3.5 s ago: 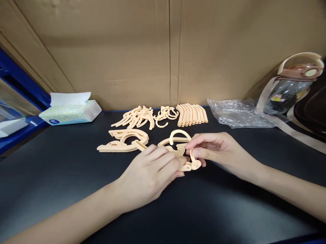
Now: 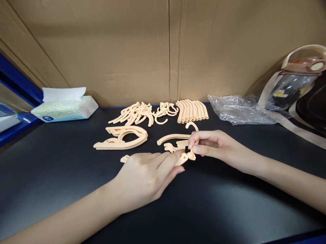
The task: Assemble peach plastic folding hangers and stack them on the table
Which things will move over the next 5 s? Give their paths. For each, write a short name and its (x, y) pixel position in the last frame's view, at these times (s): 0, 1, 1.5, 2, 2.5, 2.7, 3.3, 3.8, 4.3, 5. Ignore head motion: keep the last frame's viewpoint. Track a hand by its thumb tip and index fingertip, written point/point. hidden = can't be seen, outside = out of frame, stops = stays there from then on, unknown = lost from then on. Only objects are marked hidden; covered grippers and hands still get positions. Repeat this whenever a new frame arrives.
peach plastic hanger hook: (197, 134) (199, 135) (199, 136) (200, 136) (200, 137) (199, 137) (181, 130) (167, 124) (166, 126) (163, 128)
peach plastic hanger arm: (157, 161) (158, 163) (158, 164) (161, 168) (160, 168) (160, 169) (153, 165) (149, 169) (149, 172) (147, 174)
peach plastic hanger arm: (177, 136) (177, 136) (177, 136) (177, 136) (177, 136) (177, 136) (177, 136) (183, 133) (185, 132) (189, 141)
left hand: (181, 167)/(180, 160) (181, 168)/(183, 154) (184, 169)/(183, 161) (180, 166)/(184, 157) (178, 166)/(183, 160) (177, 166)/(182, 159) (171, 155)/(174, 156) (170, 141)/(170, 151) (169, 144)/(170, 150) (168, 140)/(176, 142)
right hand: (190, 149)/(192, 153) (190, 153)/(192, 156) (189, 151)/(190, 155) (188, 151)/(189, 156) (187, 152)/(187, 158) (187, 152)/(187, 159) (195, 137)/(188, 133) (191, 135)/(191, 137) (199, 127)/(191, 131) (187, 147)/(203, 144)

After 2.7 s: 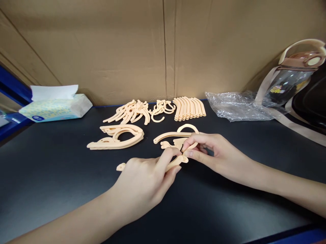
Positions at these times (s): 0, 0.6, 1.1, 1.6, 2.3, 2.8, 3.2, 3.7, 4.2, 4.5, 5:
peach plastic hanger hook: (196, 135) (177, 128) (162, 122) (161, 124) (159, 127) (161, 128) (164, 130) (166, 131) (166, 132) (169, 134) (170, 133)
peach plastic hanger arm: (155, 168) (148, 164) (144, 169) (144, 172) (142, 174) (140, 175) (141, 176) (141, 177) (141, 178) (143, 179) (145, 178)
peach plastic hanger arm: (174, 134) (174, 134) (180, 131) (181, 130) (185, 139) (187, 139) (187, 149) (187, 148) (186, 150) (187, 153) (189, 159)
left hand: (173, 165)/(179, 157) (166, 154)/(170, 155) (165, 139)/(165, 149) (165, 142)/(166, 149) (163, 139)/(172, 140) (166, 140)/(173, 143) (168, 143)/(176, 145) (169, 145)/(177, 146) (172, 146)/(177, 148) (174, 149)/(177, 153) (174, 151)/(178, 158)
right hand: (183, 151)/(183, 157) (191, 135)/(184, 131) (188, 133)/(188, 135) (195, 124)/(188, 129) (183, 145)/(199, 142) (187, 146)/(186, 146) (183, 153)/(181, 147) (184, 150)/(188, 145) (185, 152)/(188, 145) (185, 156)/(191, 150) (184, 164)/(193, 157)

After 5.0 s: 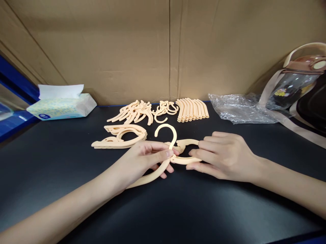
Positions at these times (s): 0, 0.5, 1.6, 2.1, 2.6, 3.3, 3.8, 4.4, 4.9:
peach plastic hanger hook: (174, 134) (176, 135) (179, 136) (179, 136) (181, 137) (181, 139) stops
peach plastic hanger arm: (149, 178) (155, 174) (157, 175) (144, 169) (143, 166) (144, 166) (144, 167) (145, 168) (148, 170)
peach plastic hanger arm: (193, 160) (194, 160) (195, 161) (196, 158) (199, 157) (192, 141) (190, 140) (185, 140) (184, 142)
left hand: (178, 152)/(182, 159) (177, 153)/(172, 176) (174, 156)/(169, 179) (172, 158)/(163, 175) (173, 163)/(159, 176) (173, 164)/(157, 178) (174, 165)/(160, 178) (175, 166)/(164, 179) (179, 172)/(168, 183)
right hand: (187, 166)/(197, 158) (188, 165)/(202, 161) (189, 166)/(203, 165) (189, 165)/(201, 164) (188, 165)/(198, 156) (190, 157)/(189, 148) (189, 157)/(185, 143) (188, 166)/(176, 148) (188, 169)/(177, 154)

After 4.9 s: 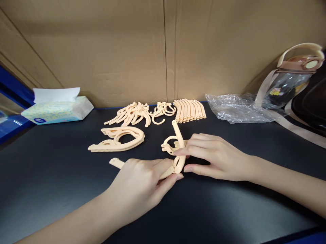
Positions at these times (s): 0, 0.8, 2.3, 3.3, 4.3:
peach plastic hanger hook: (176, 141) (176, 143) (175, 150) (177, 157) (178, 156)
peach plastic hanger arm: (145, 173) (173, 170) (173, 165) (173, 173) (173, 172)
peach plastic hanger arm: (181, 143) (183, 136) (181, 147) (181, 153) (182, 152)
left hand: (176, 174)/(166, 185) (173, 170)/(180, 165) (175, 166)/(177, 151) (180, 176)/(181, 154) (181, 175)/(181, 154)
right hand: (185, 170)/(174, 155) (194, 148)/(192, 151) (186, 173)/(192, 163) (187, 180)/(193, 167) (185, 178)/(190, 164)

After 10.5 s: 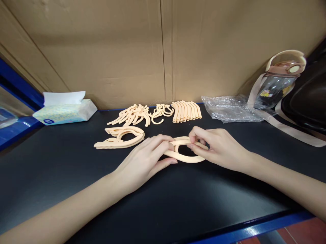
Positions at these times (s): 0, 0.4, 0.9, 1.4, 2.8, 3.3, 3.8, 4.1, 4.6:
peach plastic hanger hook: (181, 142) (185, 134) (187, 133) (189, 132) (191, 137) hidden hidden hidden (190, 134)
peach plastic hanger arm: (176, 156) (182, 156) (187, 159) (190, 156) (198, 154) (195, 156) stops
peach plastic hanger arm: (182, 140) (189, 131) (191, 130) (193, 130) (188, 131) stops
peach notched hanger end piece: (178, 139) (178, 139) (178, 139) (178, 139) (165, 145) (166, 144) (172, 160) (166, 160) (168, 152)
peach notched hanger end piece: hidden (177, 142) (177, 142) (177, 142) (166, 147) (169, 143) stops
left hand: (175, 159)/(174, 152) (173, 156)/(177, 153) (175, 164)/(183, 160) (175, 165)/(187, 160) (165, 152)/(165, 143) (163, 146)/(163, 141) (168, 157)/(176, 155) (170, 159)/(179, 161) (176, 160)/(178, 150)
right hand: (193, 144)/(195, 145) (197, 135)/(191, 126) (197, 132)/(194, 132) (196, 130)/(194, 132) (191, 142)/(185, 139) (187, 148)/(180, 142) (188, 147)/(178, 138) (185, 152)/(179, 146) (185, 152)/(183, 152)

